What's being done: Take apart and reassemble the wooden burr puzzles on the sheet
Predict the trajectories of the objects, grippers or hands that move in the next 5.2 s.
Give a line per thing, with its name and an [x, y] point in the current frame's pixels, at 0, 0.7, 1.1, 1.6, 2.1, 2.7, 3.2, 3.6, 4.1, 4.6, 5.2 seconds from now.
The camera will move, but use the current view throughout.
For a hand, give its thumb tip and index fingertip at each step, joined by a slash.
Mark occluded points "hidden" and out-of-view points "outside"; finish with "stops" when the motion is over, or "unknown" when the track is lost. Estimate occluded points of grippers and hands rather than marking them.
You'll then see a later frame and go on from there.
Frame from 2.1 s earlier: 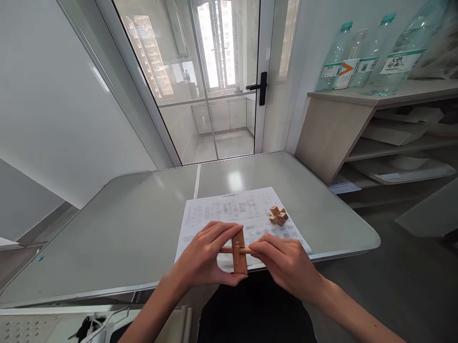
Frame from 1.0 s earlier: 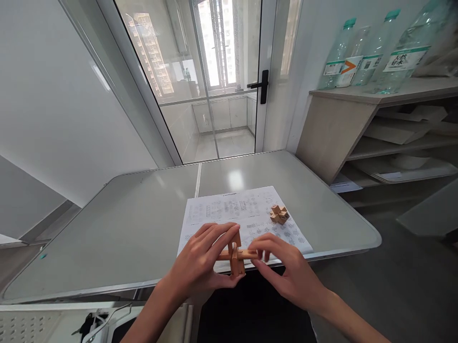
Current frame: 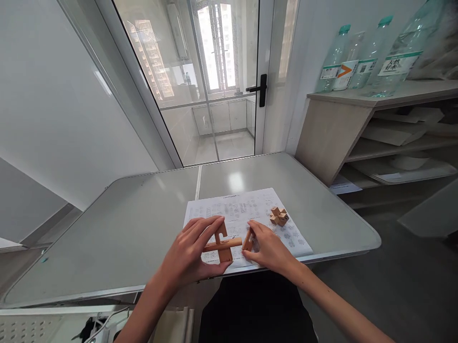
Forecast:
dark wooden plank with C-shaped notch: [248, 241] [248, 237] [248, 237] [248, 237] [248, 237] [248, 237] [248, 234] hidden hidden hidden [201, 212]
dark wooden plank with closed slot: [223, 245] [224, 256] [228, 264] [231, 276] [248, 277] [259, 249] [261, 243] [251, 227] [210, 205] [210, 207] [207, 213]
dark wooden plank with C-shaped notch: [223, 244] [225, 252] [226, 254] [228, 264] [232, 247] [236, 233] [240, 228] hidden hidden hidden [195, 210]
left hand: [227, 252]/[228, 220] [226, 264]/[231, 227] [232, 278]/[236, 232] [227, 264]/[232, 264] [223, 259]/[224, 264] [231, 236]/[228, 246] [255, 242]/[247, 227] [253, 232]/[247, 215] [212, 208]/[209, 198] [213, 211]/[211, 195] [225, 251]/[220, 229]
right hand: [245, 249]/[245, 224] [238, 257]/[237, 264] [242, 262]/[245, 274] [248, 270]/[253, 286] [263, 267]/[270, 287] [265, 234]/[273, 248] [273, 234]/[270, 235] [274, 234]/[271, 234] [272, 235]/[270, 238] stops

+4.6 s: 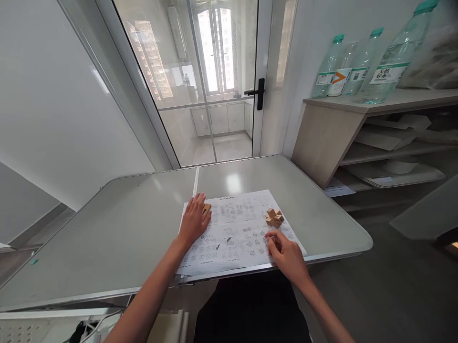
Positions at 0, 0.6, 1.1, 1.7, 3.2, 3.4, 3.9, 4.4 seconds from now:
light wooden notched block: [275, 218] [275, 218] [275, 218] [275, 218] [273, 219] [273, 218] [251, 223] [218, 244]
light wooden notched block: [275, 218] [275, 218] [275, 218] [275, 218] [273, 219] [273, 218] [251, 223] [217, 246]
light wooden notched block: [275, 218] [275, 218] [275, 218] [275, 218] [273, 219] [273, 218] [251, 223] [218, 242]
left hand: [210, 213]/[208, 197] [221, 254]/[216, 231] [221, 253]/[219, 235] [220, 254]/[221, 239] [220, 255]/[222, 243] [221, 254]/[222, 243] [221, 255]/[223, 245] [221, 258]/[219, 227]
right hand: [267, 237]/[265, 241] [267, 238]/[265, 241] [266, 240]/[265, 242] [266, 239]/[266, 240] [276, 218]/[279, 214] [276, 219]/[277, 216] [253, 220]/[252, 228] [226, 233]/[231, 250]

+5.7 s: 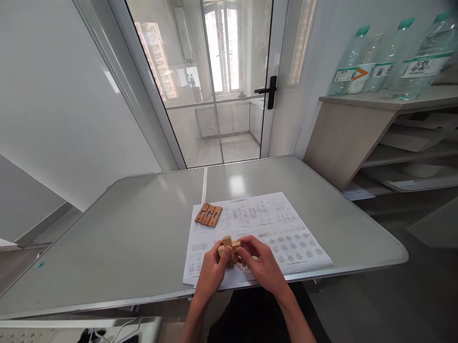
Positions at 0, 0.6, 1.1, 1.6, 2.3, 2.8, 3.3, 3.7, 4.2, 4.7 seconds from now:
light wooden notched block: [231, 248] [234, 249] [233, 253] [231, 248] [227, 247] [244, 234] hidden hidden hidden hidden
light wooden notched block: [230, 250] [232, 257] [231, 263] [227, 257] [221, 257] [221, 255] [232, 252] [230, 243] [234, 239] [237, 237]
left hand: [231, 245]/[236, 247] [228, 242]/[237, 262] [228, 247]/[238, 261] [220, 238]/[235, 246] [218, 238]/[223, 251] [215, 237]/[226, 240] [226, 241]/[232, 237] [227, 242]/[230, 234] [233, 244]/[234, 259] [236, 247]/[234, 254]
right hand: [237, 247]/[236, 248] [241, 248]/[234, 246] [237, 254]/[230, 246] [235, 254]/[230, 243] [230, 253]/[232, 244] [247, 239]/[247, 237] [245, 239]/[245, 237] [235, 250]/[235, 245] [240, 246]/[241, 242] [240, 244]/[242, 240]

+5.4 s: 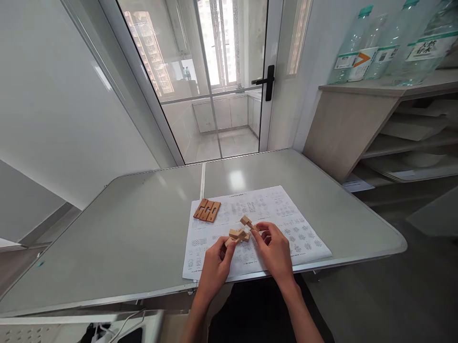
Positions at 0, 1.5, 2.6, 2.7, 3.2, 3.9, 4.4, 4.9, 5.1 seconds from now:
light wooden notched block: [245, 236] [245, 236] [245, 236] [245, 236] [245, 236] [245, 236] [245, 236] [223, 237] [225, 238]
light wooden notched block: [247, 223] [237, 230] [234, 235] [234, 235] [234, 235] [234, 235] [234, 235] [227, 237] [228, 237]
light wooden notched block: [235, 235] [235, 245] [224, 249] [223, 252] [216, 246] [216, 244] [216, 236] [216, 239] [209, 236]
left hand: [235, 242]/[236, 252] [229, 237]/[224, 229] [234, 247]/[227, 224] [230, 248]/[227, 224] [222, 250]/[220, 226] [223, 239]/[218, 237] [224, 240]/[221, 238] [225, 240]/[217, 229] [233, 242]/[228, 224]
right hand: [253, 229]/[256, 229] [249, 239]/[243, 232] [245, 239]/[240, 234] [245, 239]/[240, 234] [245, 238]/[240, 235] [244, 238]/[240, 235] [244, 242]/[238, 235] [237, 245]/[231, 239] [241, 239]/[235, 235]

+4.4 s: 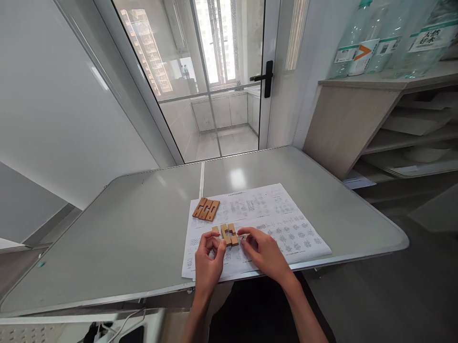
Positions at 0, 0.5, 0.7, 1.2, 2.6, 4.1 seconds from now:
light wooden notched block: [225, 234] [220, 237] [222, 238] hidden [200, 225] [200, 225]
light wooden notched block: [233, 233] [226, 236] [227, 236] [202, 227] [205, 220] [205, 220]
light wooden notched block: [215, 235] [214, 238] [208, 236] [193, 229] stops
left hand: [223, 239]/[220, 237] [224, 239]/[215, 228] [232, 241]/[226, 223] [209, 233]/[204, 221] [229, 246]/[222, 255] [221, 233]/[218, 240]
right hand: [243, 241]/[237, 234] [236, 244]/[230, 238] [240, 238]/[234, 234] [240, 236]/[235, 235] [239, 237]/[235, 237] [236, 241]/[231, 246]

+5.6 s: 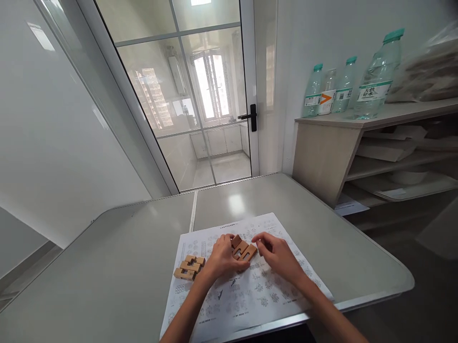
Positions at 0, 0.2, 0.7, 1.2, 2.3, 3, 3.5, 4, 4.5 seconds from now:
dark wooden plank with C-shaped notch: [241, 249] [242, 248] [224, 264] stops
dark wooden plank with closed slot: [248, 253] [250, 252] [247, 259] [250, 257] [253, 229] [248, 230] stops
dark wooden plank with C-shaped notch: [235, 242] [237, 242] [234, 243] [227, 237] [240, 240] stops
left hand: [248, 264]/[237, 241] [249, 259]/[240, 244] [234, 237]/[237, 243] [228, 232]/[231, 237] [240, 241]/[246, 240] [241, 242]/[248, 243] [241, 243]/[249, 243] [241, 243]/[248, 245] [241, 243]/[248, 247]
right hand: [257, 242]/[252, 245] [254, 234]/[249, 238] [250, 243]/[249, 245] [249, 268]/[248, 255] [255, 224]/[243, 228] [248, 234]/[240, 223] [244, 245]/[242, 224] stops

